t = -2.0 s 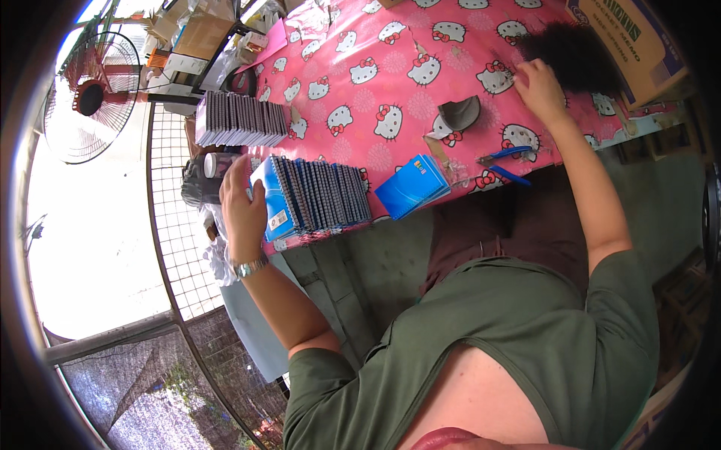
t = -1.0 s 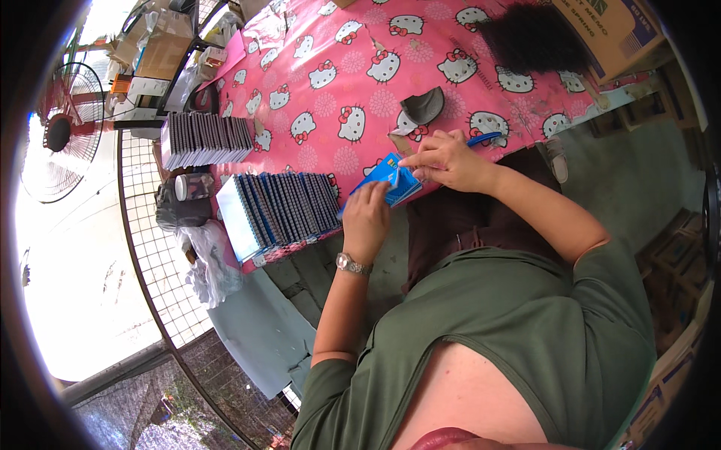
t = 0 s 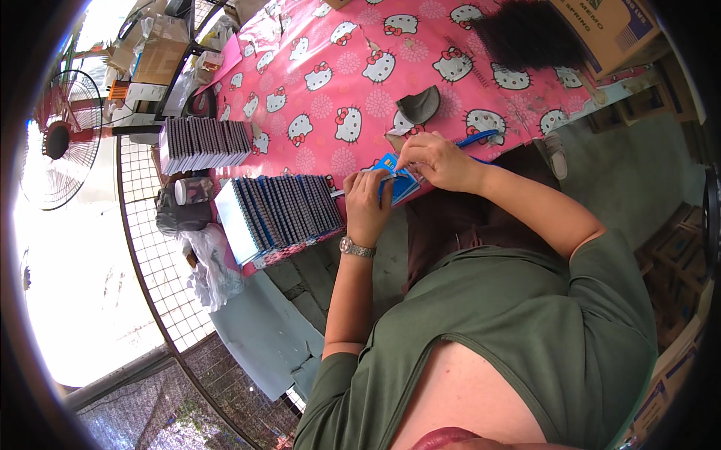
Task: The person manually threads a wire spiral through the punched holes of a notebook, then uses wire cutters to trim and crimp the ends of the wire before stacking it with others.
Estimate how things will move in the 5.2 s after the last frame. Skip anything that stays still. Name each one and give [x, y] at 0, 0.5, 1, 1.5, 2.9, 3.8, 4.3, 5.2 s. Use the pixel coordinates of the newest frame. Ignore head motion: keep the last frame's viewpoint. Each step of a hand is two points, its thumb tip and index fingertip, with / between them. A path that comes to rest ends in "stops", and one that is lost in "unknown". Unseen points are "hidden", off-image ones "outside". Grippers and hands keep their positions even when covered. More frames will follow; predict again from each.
blue-handled wire cutters: [474, 144] [474, 144] [474, 144] [474, 144] hidden [419, 196] [367, 210] [358, 207]
curved gray pad: [418, 106] [418, 106] [418, 106] [394, 144] [377, 163] [426, 107] stops
blue pocket notebook: [381, 183] [379, 182] [380, 181] [380, 185] [386, 187] [385, 176] [387, 168] [377, 167]
black wire spiral: [412, 170] [403, 176] [398, 179] [387, 184] [389, 178] [373, 164] [371, 156] [360, 159]
left hand: [389, 181]/[386, 174] [396, 185]/[390, 173] [392, 183]/[389, 172] [390, 188]/[377, 178] [378, 183]/[367, 173] [362, 186]/[355, 183] [364, 183]/[356, 182] [356, 181]/[356, 187]
right hand: [411, 167]/[399, 164] [408, 183]/[398, 165] [405, 179]/[400, 164] [397, 158]/[384, 147] [386, 173]/[366, 166] [432, 199]/[424, 168] [391, 215]/[381, 186] [387, 206]/[378, 178]

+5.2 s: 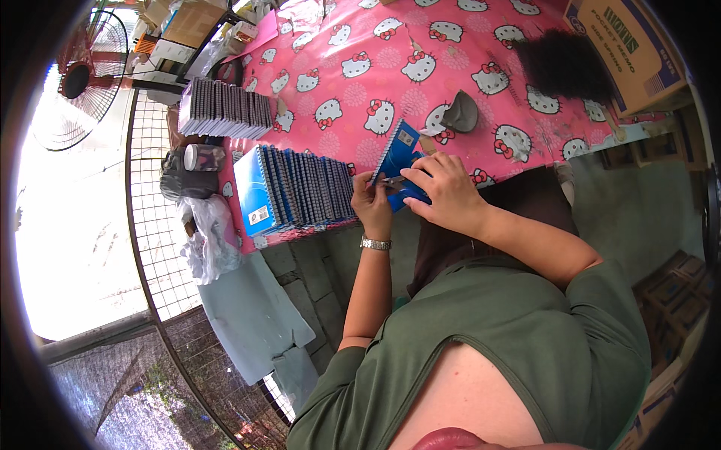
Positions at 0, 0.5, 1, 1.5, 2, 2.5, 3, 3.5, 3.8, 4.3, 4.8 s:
blue-handled wire cutters: [410, 188] [394, 192] [486, 163] [531, 143] stops
curved gray pad: [461, 114] [461, 114] [461, 114] [461, 114] [461, 114] [461, 114] [461, 114] [461, 114] [461, 114] [436, 162] [430, 174]
blue pocket notebook: [402, 163] [405, 163] [240, 186] [250, 199] [250, 192] stops
black wire spiral: [386, 152] [392, 152] [212, 197] [232, 208] hidden hidden hidden hidden hidden hidden hidden
black wire spiral: hidden hidden hidden hidden [522, 55] [449, 151] [436, 167] [433, 173] [424, 175] [415, 184] [413, 185]
left hand: [379, 174]/[378, 179] [384, 178]/[377, 169] [237, 222]/[228, 223] [237, 222]/[231, 223] [280, 220]/[261, 218] [406, 197]/[409, 182] [407, 174]/[402, 165] [422, 178]/[419, 163] [421, 180]/[419, 169] [419, 189]/[410, 176] [422, 190]/[407, 173]
right hand: [409, 202]/[406, 173] [405, 200]/[401, 176] [492, 165]/[493, 146] [528, 79]/[531, 69] [530, 67]/[526, 50] [452, 149]/[445, 140] [434, 167]/[424, 160] [436, 172]/[429, 150] [435, 162]/[431, 143] [442, 178]/[425, 171] [433, 175]/[421, 166]

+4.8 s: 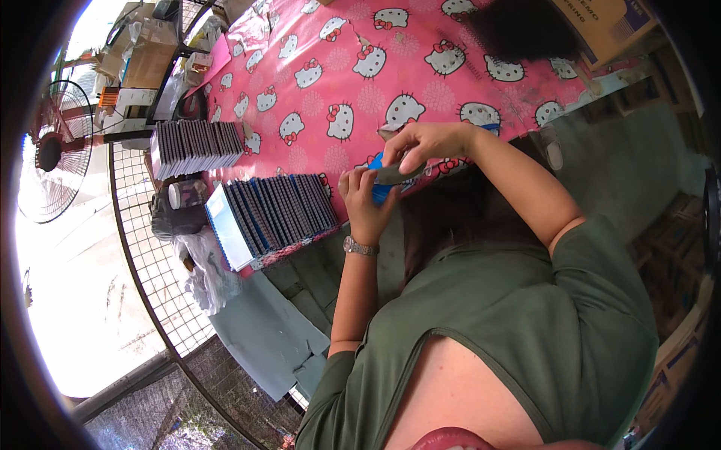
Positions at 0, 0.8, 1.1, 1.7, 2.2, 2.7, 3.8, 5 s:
blue-handled wire cutters: [488, 128] [488, 128] [488, 128] [488, 128] [488, 128] [488, 128] [354, 211] [478, 137]
curved gray pad: [394, 173] [371, 172] [362, 173] [413, 107] stops
blue pocket notebook: [377, 182] [382, 186] [381, 186] [378, 185] [374, 191] [384, 166] [377, 162] [228, 230]
black wire spiral: [385, 183] [391, 176] [386, 179] [366, 175] [357, 183] [369, 152] [360, 155] hidden
left hand: [395, 187]/[377, 173] [372, 185]/[363, 172] [372, 185]/[360, 169] [364, 181]/[356, 177] [360, 182]/[344, 180] [356, 182]/[351, 180] [358, 186]/[353, 178] [391, 203]/[385, 188]
right hand: [400, 173]/[388, 164] [374, 169]/[366, 170] [368, 170]/[363, 173] [370, 164]/[368, 159] [375, 183]/[370, 176] [420, 150]/[411, 126] [382, 204]/[371, 184] [484, 37]/[480, 26]

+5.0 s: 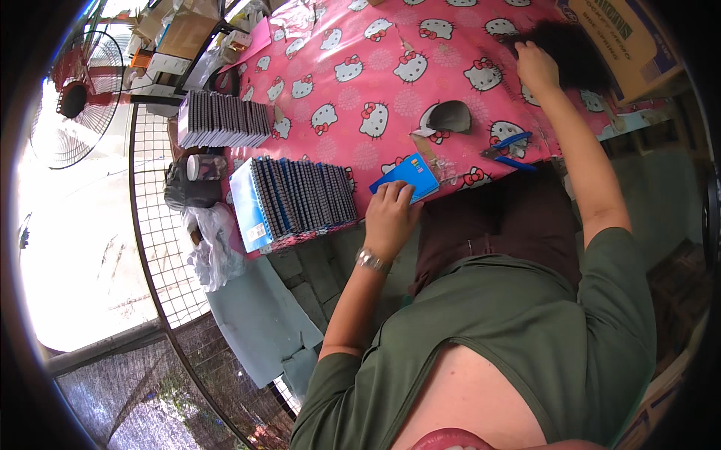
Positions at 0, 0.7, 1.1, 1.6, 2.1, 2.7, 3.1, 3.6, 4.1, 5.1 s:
curved gray pad: [448, 117] [448, 117] [448, 117] [448, 117] [448, 117] [448, 117] [445, 122] [425, 164] [430, 168] [405, 173]
black wire spiral: [514, 45] [441, 143] [443, 161] [438, 164] [436, 166] [424, 175] [410, 180] [407, 188] [413, 187] [414, 190]
left hand: [414, 205]/[410, 190] [406, 205]/[410, 191] [408, 205]/[409, 190] [392, 187]/[392, 172] [408, 180]/[400, 170] [418, 180]/[412, 168] [417, 185]/[415, 177] [407, 193]/[397, 183] [412, 193]/[401, 180] [399, 191]/[392, 177]
right hand: [521, 60]/[518, 50] [450, 148]/[437, 135] [448, 163]/[436, 152] [442, 167]/[431, 156] [438, 164]/[425, 161] [428, 177]/[417, 161] [463, 145]/[454, 127] [438, 179]/[411, 163] [442, 181]/[419, 171] [421, 185]/[399, 177]

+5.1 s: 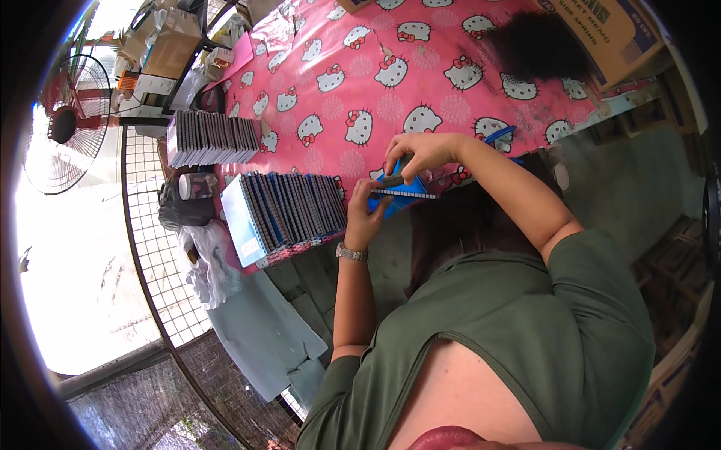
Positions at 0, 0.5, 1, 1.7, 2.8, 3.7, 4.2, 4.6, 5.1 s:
blue-handled wire cutters: [496, 137] [496, 137] [466, 174] [384, 205] [488, 147] stops
curved gray pad: [392, 178] [410, 132] [431, 114] stops
blue pocket notebook: [397, 195] [396, 187] [399, 178] [397, 174] [238, 225] stops
black wire spiral: [403, 193] [395, 178] [387, 163] [385, 166] hidden hidden hidden hidden hidden
black wire spiral: hidden hidden hidden hidden [470, 61] [423, 167] [422, 167] [415, 170] [409, 178]
left hand: [389, 196]/[380, 183] [378, 190]/[371, 184] [376, 190]/[369, 185] [376, 195]/[371, 188] [285, 253]/[280, 248] [395, 184]/[392, 173] [401, 178]/[394, 169] [404, 176]/[398, 163] [403, 183]/[400, 171]
right hand: [409, 188]/[387, 182] [417, 146]/[401, 124] [460, 184]/[452, 160] [397, 213]/[387, 191] [478, 74]/[484, 66] [422, 169]/[411, 165] [419, 173]/[408, 164] [421, 172]/[407, 159] [410, 157]/[405, 132]

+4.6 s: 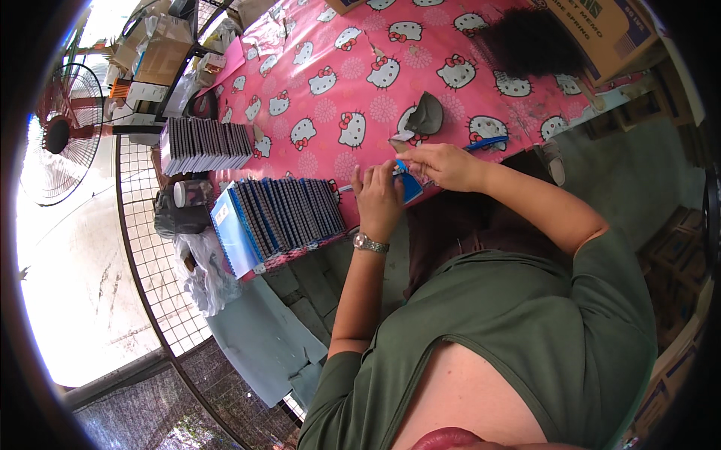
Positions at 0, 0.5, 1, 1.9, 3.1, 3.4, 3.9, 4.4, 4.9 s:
blue-handled wire cutters: [482, 145] [482, 145] [482, 145] [482, 145] [482, 145] [482, 145] [482, 145] [412, 190] [363, 213]
curved gray pad: [425, 115] [425, 115] [403, 168] [412, 182] [381, 180] [375, 179] [429, 100] stops
black wire spiral: [410, 171] [405, 179] [396, 187] [398, 191] [397, 189] [392, 193] [378, 173] [371, 166] [368, 166]
left hand: [399, 177]/[393, 164] [399, 184]/[395, 172] [396, 192]/[383, 181] [396, 196]/[385, 183] [382, 193]/[370, 180] [383, 197]/[366, 183] [364, 193]/[358, 189] stops
right hand: [416, 173]/[402, 160] [404, 158]/[398, 133] [413, 177]/[396, 177] [419, 183]/[399, 174] [395, 180]/[376, 177] [393, 186]/[376, 184] [429, 120]/[423, 81] [424, 192]/[417, 170] [383, 213]/[377, 197]

